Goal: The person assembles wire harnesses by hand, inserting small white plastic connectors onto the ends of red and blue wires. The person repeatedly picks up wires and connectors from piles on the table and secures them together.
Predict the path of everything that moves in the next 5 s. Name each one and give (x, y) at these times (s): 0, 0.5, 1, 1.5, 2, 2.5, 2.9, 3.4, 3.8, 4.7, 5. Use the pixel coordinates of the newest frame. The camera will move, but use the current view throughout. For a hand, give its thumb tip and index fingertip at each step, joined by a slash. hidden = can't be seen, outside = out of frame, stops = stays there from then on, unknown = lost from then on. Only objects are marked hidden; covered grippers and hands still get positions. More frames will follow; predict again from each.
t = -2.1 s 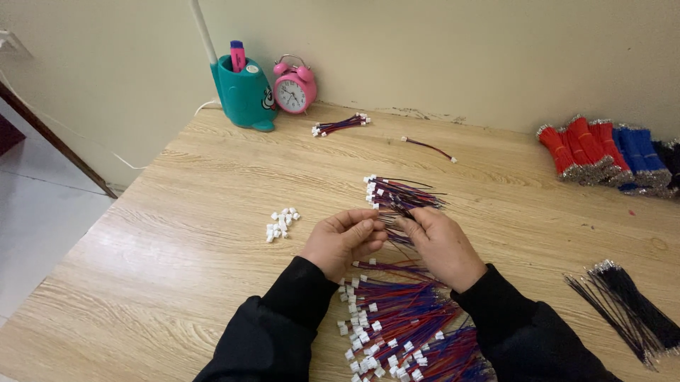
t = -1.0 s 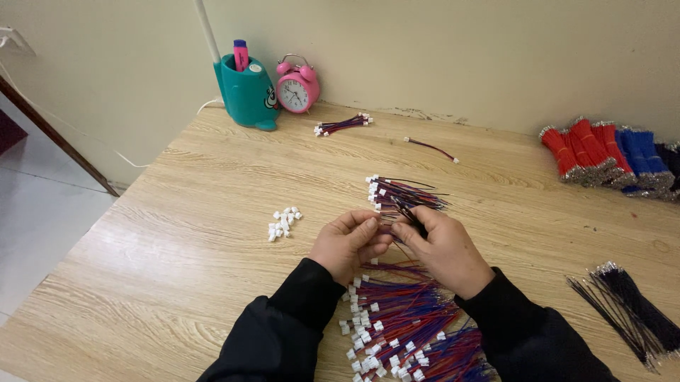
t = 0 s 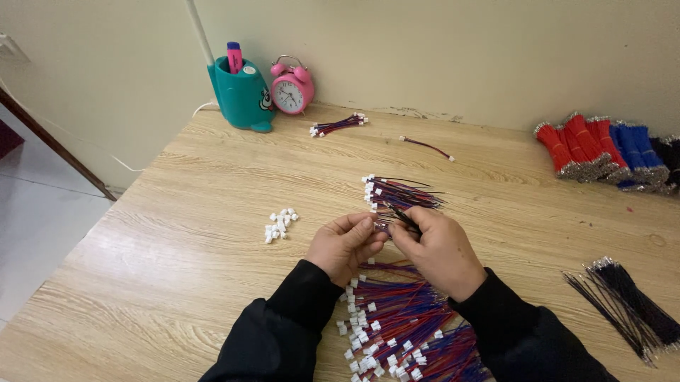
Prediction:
bunch of black wires: (406, 220) (404, 222) (442, 189) (394, 236) (395, 222) (402, 225) (413, 219) (413, 220) (412, 222) (427, 199) (385, 249)
red-blue wire harness with white connector: (389, 229) (388, 231) (402, 215) (403, 217) hidden hidden hidden hidden hidden hidden hidden
red-blue wire harness with white connector: hidden hidden (400, 266) (390, 249) (390, 243) (390, 249) (398, 244) (391, 233) (391, 233) (401, 214) (396, 218)
red-blue wire harness with white connector: hidden hidden hidden hidden hidden hidden hidden hidden hidden (388, 263) (370, 266)
left hand: (370, 220)/(376, 216) (374, 223)/(377, 220) (366, 215)/(366, 210) (368, 225)/(373, 214) (377, 235)/(383, 223) (377, 226)/(381, 226) (373, 225)/(383, 217) (373, 225)/(378, 219) (374, 227)/(379, 221) (367, 219)/(367, 211) (365, 221)/(367, 206)
right hand: (391, 226)/(397, 230) (389, 227)/(391, 229) (434, 194)/(434, 196) (392, 253)/(396, 245) (392, 229)/(387, 235) (392, 228)/(388, 231) (397, 224)/(397, 224) (394, 228)/(396, 228) (393, 230)/(397, 232) (419, 197)/(422, 204) (382, 262)/(384, 253)

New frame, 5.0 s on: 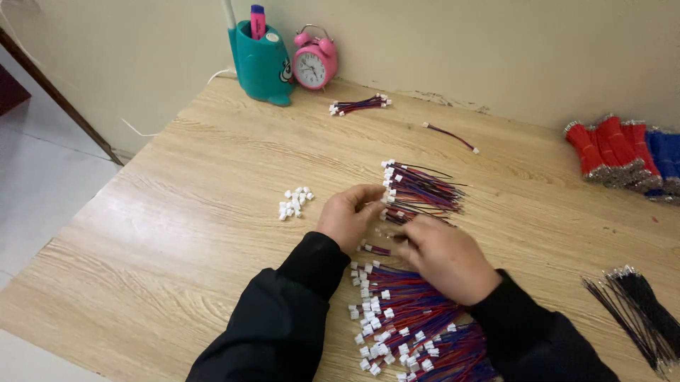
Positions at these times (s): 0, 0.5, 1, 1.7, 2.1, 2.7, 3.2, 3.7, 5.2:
bunch of black wires: (404, 236) (420, 225) (420, 223) (416, 211) (422, 212) (431, 213) (433, 213) (439, 211) (427, 214)
red-blue wire harness with white connector: (385, 251) (403, 236) (400, 233) (414, 235) (415, 236) (417, 240) (418, 238) (413, 224) (406, 221)
left hand: (383, 206)/(386, 190) (389, 217)/(396, 208) (397, 218)/(397, 215) (395, 218)/(397, 212) (394, 215)/(397, 214) (395, 214)/(397, 216) (398, 217)/(400, 216) (392, 213)/(397, 207) (395, 215)/(398, 207)
right hand: (400, 248)/(402, 240) (411, 229)/(412, 234) (397, 240)/(403, 232) (414, 213)/(408, 222) (413, 215)/(407, 218) (411, 219)/(409, 214) (413, 213)/(408, 211) (422, 214)/(419, 214) (414, 221)/(413, 225)

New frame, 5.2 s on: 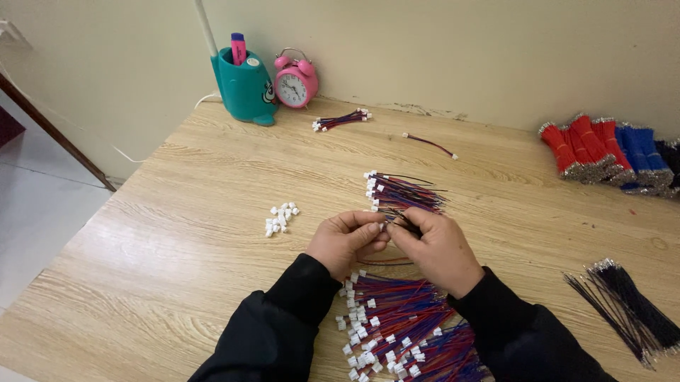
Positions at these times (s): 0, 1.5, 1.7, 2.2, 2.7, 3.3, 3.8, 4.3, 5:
bunch of black wires: (407, 223) (398, 218) (412, 219) (415, 218) (416, 218) (415, 221) (410, 223) (412, 202) (399, 218)
red-blue wire harness with white connector: (390, 230) (400, 244) (402, 245) (402, 245) (397, 231) (396, 230) (394, 229) (398, 231) hidden
red-blue wire harness with white connector: (387, 262) (387, 262) (387, 262) (387, 262) (387, 262) (387, 262) (387, 262) (387, 262) (389, 245)
left hand: (378, 226)/(382, 218) (386, 222)/(386, 220) (384, 223)/(386, 221) (371, 215)/(380, 211) (376, 220)/(381, 213) (379, 222)/(382, 212) (385, 224)/(384, 209) (359, 234)/(359, 212) (356, 236)/(358, 231)
right hand: (394, 230)/(394, 234) (398, 223)/(394, 223) (399, 223)/(399, 223) (400, 223)/(399, 221) (401, 225)/(405, 227) (401, 228)/(406, 231) (398, 229)/(401, 232) (410, 210)/(407, 215) (397, 224)/(392, 230)

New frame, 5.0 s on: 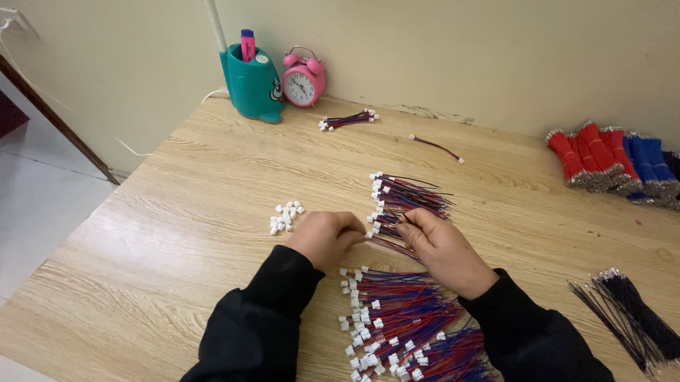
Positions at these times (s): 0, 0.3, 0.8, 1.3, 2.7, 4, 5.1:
bunch of black wires: (405, 220) (415, 225) (416, 224) (409, 225) (417, 224) (418, 223) (398, 223)
red-blue wire harness with white connector: (395, 246) (397, 243) (398, 237) (396, 234) (398, 231) (400, 228) (394, 220)
left hand: (360, 236)/(362, 231) (377, 221)/(380, 218) (380, 218)/(386, 224) (386, 220)/(386, 227) (387, 215)/(389, 221) (381, 214)/(386, 219) (384, 217)/(384, 205)

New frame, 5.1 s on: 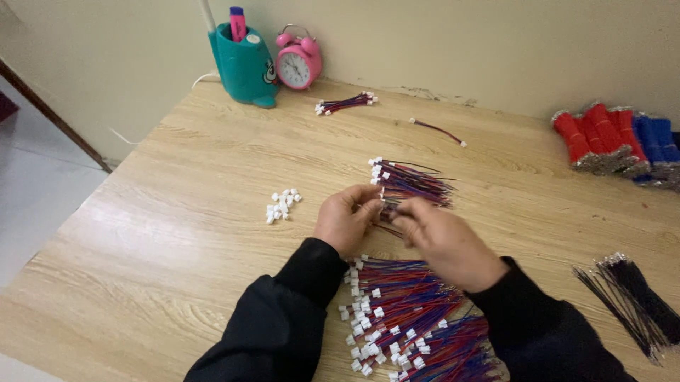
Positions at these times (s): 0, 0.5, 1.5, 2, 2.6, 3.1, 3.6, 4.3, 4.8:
bunch of black wires: (397, 210) (404, 199) (413, 216) (422, 213) (427, 212) (426, 212) (426, 212) (424, 211) (420, 210)
red-blue wire harness with white connector: hidden (403, 248) (408, 243) (412, 236) (401, 217) stops
left hand: (382, 203)/(382, 192) (376, 257)/(372, 242) (389, 220)/(387, 212) (395, 221)/(395, 215) (382, 213)/(387, 207) (384, 213)/(388, 207) (383, 213)/(387, 207) (385, 214)/(390, 208) (390, 213)/(392, 206)
right hand: (398, 219)/(392, 217) (405, 206)/(402, 211) (409, 218)/(404, 225) (407, 211)/(403, 216) (406, 217)/(408, 217) (409, 217)/(409, 219) (410, 217)/(408, 218) (407, 218)/(410, 220) (406, 211)/(404, 214)

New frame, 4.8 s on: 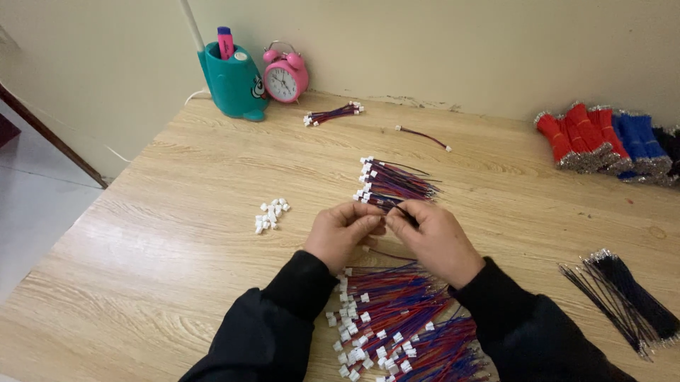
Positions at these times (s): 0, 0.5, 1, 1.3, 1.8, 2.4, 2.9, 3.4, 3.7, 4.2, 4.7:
red-blue wire harness with white connector: (392, 255) (395, 256) (387, 233) (381, 229) (383, 228) (384, 229) (384, 228) (385, 228) (383, 226) stops
left hand: (378, 219)/(380, 212) (372, 255)/(374, 244) (378, 229)/(376, 221) (379, 226)/(378, 223) (370, 219)/(377, 217) (372, 220)/(378, 218) (373, 221)/(378, 218) stops
right hand: (391, 216)/(390, 219) (398, 208)/(395, 215) (391, 224)/(388, 233) (386, 229)/(386, 231) (390, 226)/(389, 223) (394, 226)/(395, 231) (394, 223)/(396, 234) (392, 226)/(394, 234) (388, 227)/(392, 230) (390, 225)/(393, 231) (391, 220)/(388, 225)

